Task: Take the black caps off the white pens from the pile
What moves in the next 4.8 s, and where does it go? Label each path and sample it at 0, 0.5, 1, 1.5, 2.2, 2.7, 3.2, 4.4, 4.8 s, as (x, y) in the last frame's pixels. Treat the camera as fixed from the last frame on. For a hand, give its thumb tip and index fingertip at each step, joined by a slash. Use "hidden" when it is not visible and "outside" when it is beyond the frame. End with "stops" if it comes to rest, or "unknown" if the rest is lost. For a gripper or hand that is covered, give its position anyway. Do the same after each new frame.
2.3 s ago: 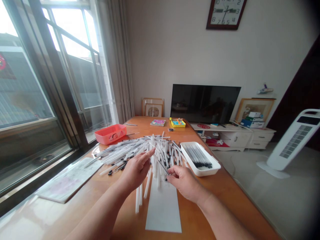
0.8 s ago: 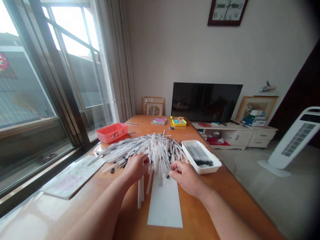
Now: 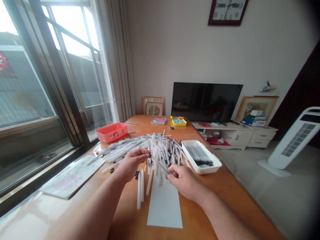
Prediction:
white pen: (162, 167) (160, 165) (161, 161) (160, 159) (162, 160) (163, 158) (164, 158) (161, 161) (162, 160)
left hand: (150, 156)/(150, 154) (151, 157)/(150, 155) (150, 155)/(149, 153) (147, 149)/(150, 153) (150, 151)/(151, 158) (151, 153)/(152, 153) stops

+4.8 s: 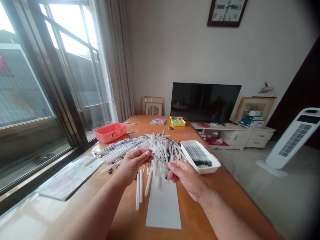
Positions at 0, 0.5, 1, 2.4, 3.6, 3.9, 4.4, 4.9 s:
white pen: (161, 161) (161, 164) (177, 160) (180, 158) (174, 159) (174, 160) (173, 160) (170, 159)
left hand: (150, 154)/(152, 153) (156, 158)/(158, 158) (137, 146)/(135, 147) (140, 157)/(140, 157) (163, 165)/(165, 165) (163, 165)/(164, 166) (163, 166)/(165, 165) (161, 163)/(161, 166)
right hand: (171, 163)/(169, 172) (165, 172)/(163, 175) (176, 160)/(176, 165) (179, 158)/(179, 163) (180, 157)/(178, 157) (178, 158)/(176, 158) (178, 158)/(175, 159) (177, 157)/(176, 156)

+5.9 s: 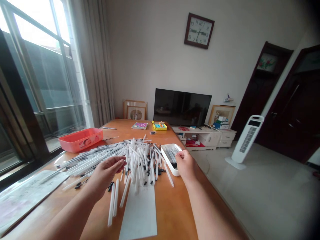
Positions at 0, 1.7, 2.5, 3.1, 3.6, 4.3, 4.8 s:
right hand: (177, 155)/(178, 156) (159, 168)/(156, 168) (156, 170)/(153, 172) (155, 171)/(150, 172) (154, 172)/(149, 172) (150, 173)/(146, 172) (155, 165)/(151, 165)

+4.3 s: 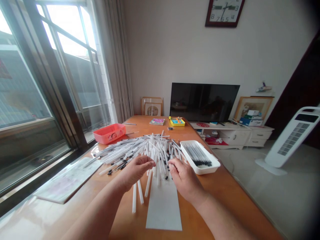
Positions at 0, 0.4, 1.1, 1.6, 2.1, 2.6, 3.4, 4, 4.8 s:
white pen: hidden hidden hidden hidden hidden hidden (150, 170) (156, 164) (149, 157)
left hand: (155, 164)/(155, 168) (133, 154)/(132, 156) (124, 161)/(126, 156) (131, 172)/(135, 169) (136, 177)/(144, 176) (138, 177)/(146, 177) (142, 171)/(142, 171) (147, 168)/(146, 169) (149, 160)/(148, 161)
right hand: (172, 167)/(168, 166) (177, 161)/(173, 160) (180, 158)/(178, 158) (179, 157)/(178, 162) (178, 158)/(178, 163) (179, 158)/(178, 163) (183, 155)/(181, 159) (186, 153)/(182, 156) (167, 170)/(166, 170)

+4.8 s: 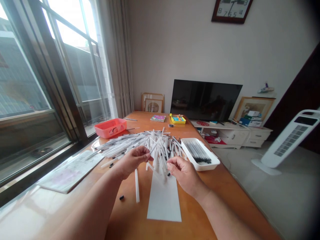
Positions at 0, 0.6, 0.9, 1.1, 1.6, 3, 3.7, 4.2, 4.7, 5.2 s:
white pen: (151, 153) (137, 140) (135, 140) (135, 139) (154, 153) (163, 160) (164, 159) stops
black pen cap: (122, 198) (122, 198) (139, 182) (149, 172) (174, 149) hidden hidden hidden hidden hidden
left hand: (151, 155)/(150, 156) (138, 146)/(140, 146) (137, 146)/(137, 146) (137, 146)/(138, 146) (151, 159)/(153, 161) (155, 166)/(157, 167) (156, 166)/(157, 166) (158, 163)/(159, 168) (159, 162)/(157, 167) (159, 162)/(157, 166)
right hand: (170, 165)/(168, 166) (135, 200)/(135, 199) (121, 207)/(119, 204) (123, 202)/(122, 201) (175, 149)/(175, 148) (174, 153)/(174, 157) (177, 149)/(173, 153) (176, 150)/(177, 159) (180, 147)/(175, 152) (178, 148)/(175, 152)

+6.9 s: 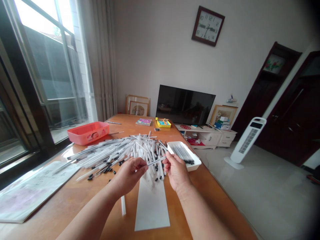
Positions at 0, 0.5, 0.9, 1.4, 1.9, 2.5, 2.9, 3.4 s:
white pen: (155, 161) (155, 164) (154, 163) (158, 160) (158, 158) (155, 156) (148, 157) (146, 159)
left hand: (147, 167)/(145, 170) (147, 169)/(145, 172) (146, 167)/(145, 169) (115, 164)/(115, 164) (123, 157)/(122, 158) (137, 157)/(140, 152) (132, 156)/(131, 156) (134, 157)/(131, 157)
right hand: (169, 151)/(166, 157) (167, 153)/(166, 158) (166, 154)/(164, 158) (171, 152)/(170, 155) (172, 151)/(170, 155) (171, 151)/(168, 154) (164, 155)/(162, 157) (160, 158)/(158, 160)

